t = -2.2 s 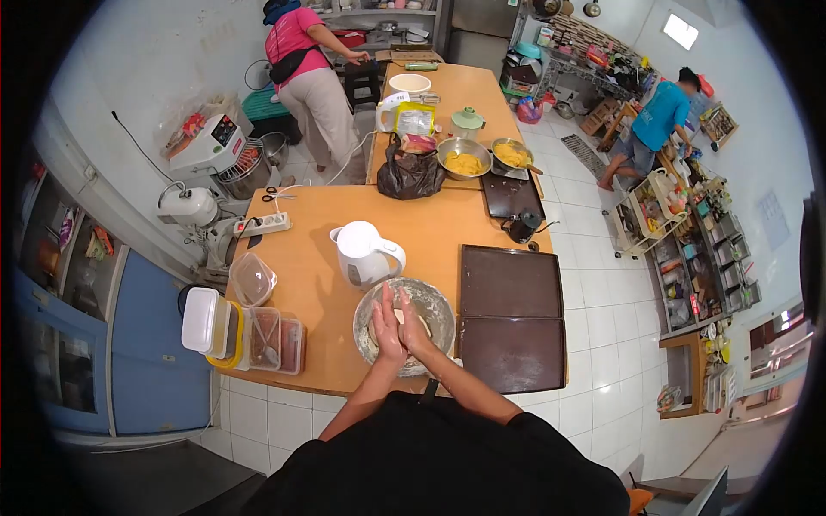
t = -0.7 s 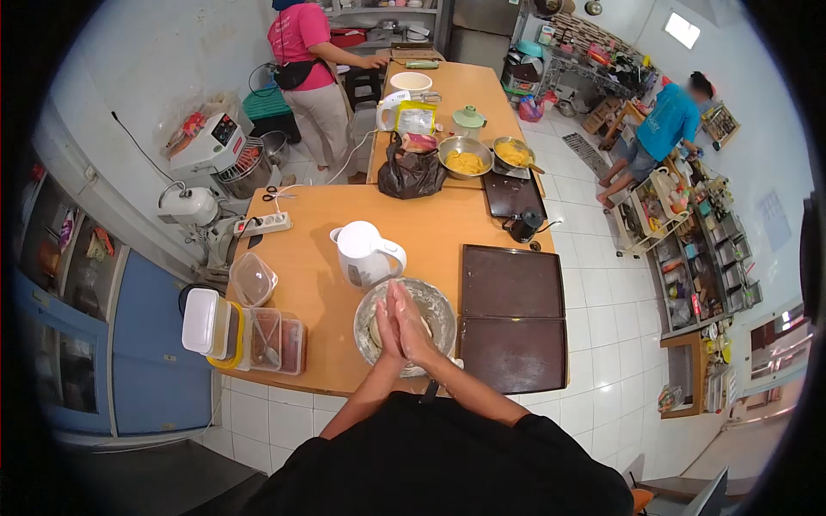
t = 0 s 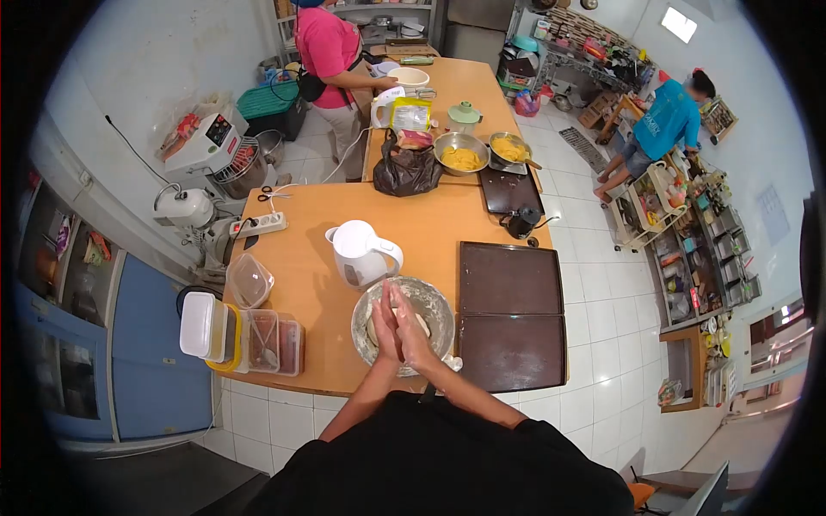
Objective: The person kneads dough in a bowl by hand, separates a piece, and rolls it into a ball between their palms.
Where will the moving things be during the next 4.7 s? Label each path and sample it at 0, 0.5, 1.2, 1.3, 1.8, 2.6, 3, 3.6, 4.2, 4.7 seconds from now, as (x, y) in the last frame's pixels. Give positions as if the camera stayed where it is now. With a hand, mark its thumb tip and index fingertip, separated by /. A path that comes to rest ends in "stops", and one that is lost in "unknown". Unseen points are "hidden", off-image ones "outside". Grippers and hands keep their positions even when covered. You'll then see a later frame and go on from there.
small dough ball: (394, 313) (403, 317) (418, 322) (406, 319) (417, 310) (402, 309) stops
left hand: (374, 300)/(391, 279) (386, 307)/(389, 273) (397, 302)/(393, 258) (379, 289)/(386, 250) (381, 283)/(397, 242) (357, 290)/(380, 234) (387, 325)/(390, 237) (359, 282)/(383, 225) (349, 268)/(372, 234) (368, 278)/(388, 239)
right hand: (402, 304)/(396, 283) (403, 297)/(398, 283) (441, 274)/(428, 259) (439, 285)/(430, 260) (442, 260)/(424, 242) (411, 277)/(397, 252) (423, 258)/(407, 239) (417, 280)/(405, 243) (399, 284)/(401, 246) (405, 288)/(400, 245)

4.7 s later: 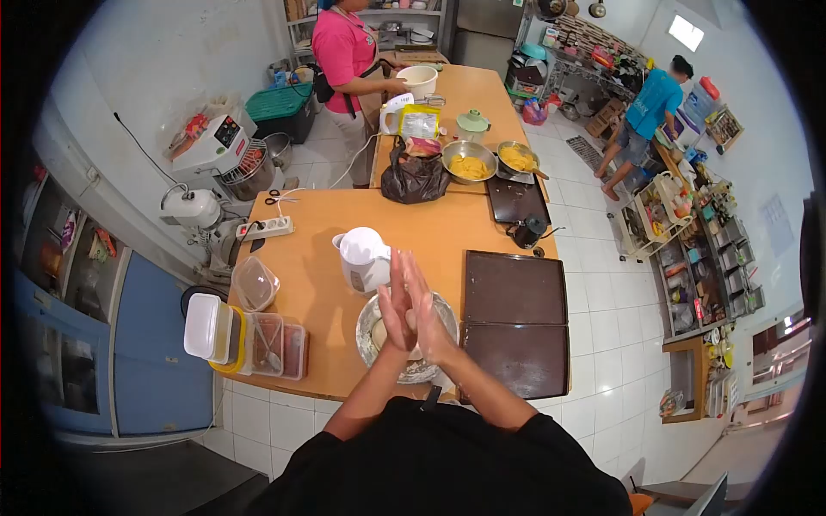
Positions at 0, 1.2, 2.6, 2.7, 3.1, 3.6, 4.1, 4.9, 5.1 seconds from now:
small dough ball: (410, 319) (425, 314) (409, 319) (407, 318) (423, 321) (411, 320) (419, 319) (413, 320) (427, 319)
left hand: (375, 287)/(396, 248) (400, 323)/(416, 257) (371, 284)/(394, 246) (363, 286)/(384, 241) (388, 303)/(412, 254) (371, 284)/(395, 246) (381, 301)/(405, 254) (362, 276)/(403, 243) (387, 294)/(420, 258)

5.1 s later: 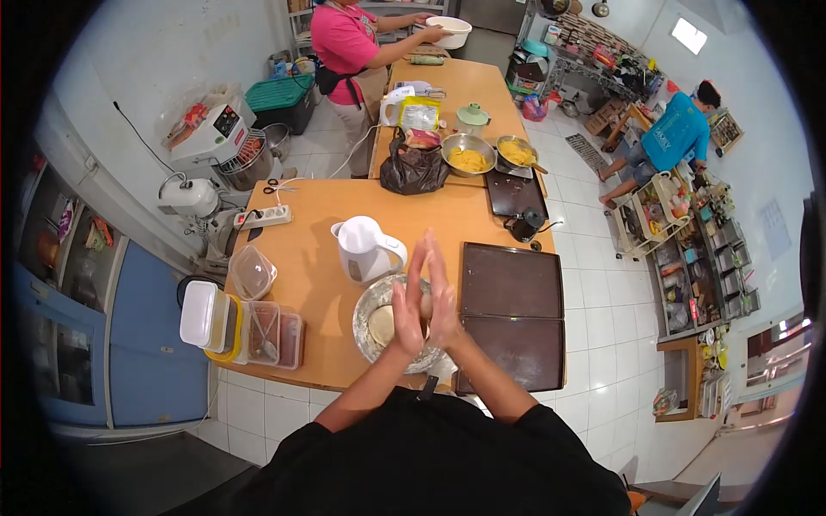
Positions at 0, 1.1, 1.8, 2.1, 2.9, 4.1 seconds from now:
small dough ball: (426, 306) (423, 308) (420, 307) (419, 307) hidden (398, 300)
left hand: (386, 280)/(420, 245) (390, 303)/(405, 228) (397, 305)/(413, 244) (373, 274)/(405, 241) (363, 265)/(400, 238) (353, 259)/(406, 237)
right hand: (444, 288)/(432, 235) (444, 272)/(428, 238) (439, 263)/(430, 232) (417, 275)/(416, 234) (373, 289)/(373, 246) (399, 332)/(401, 300)

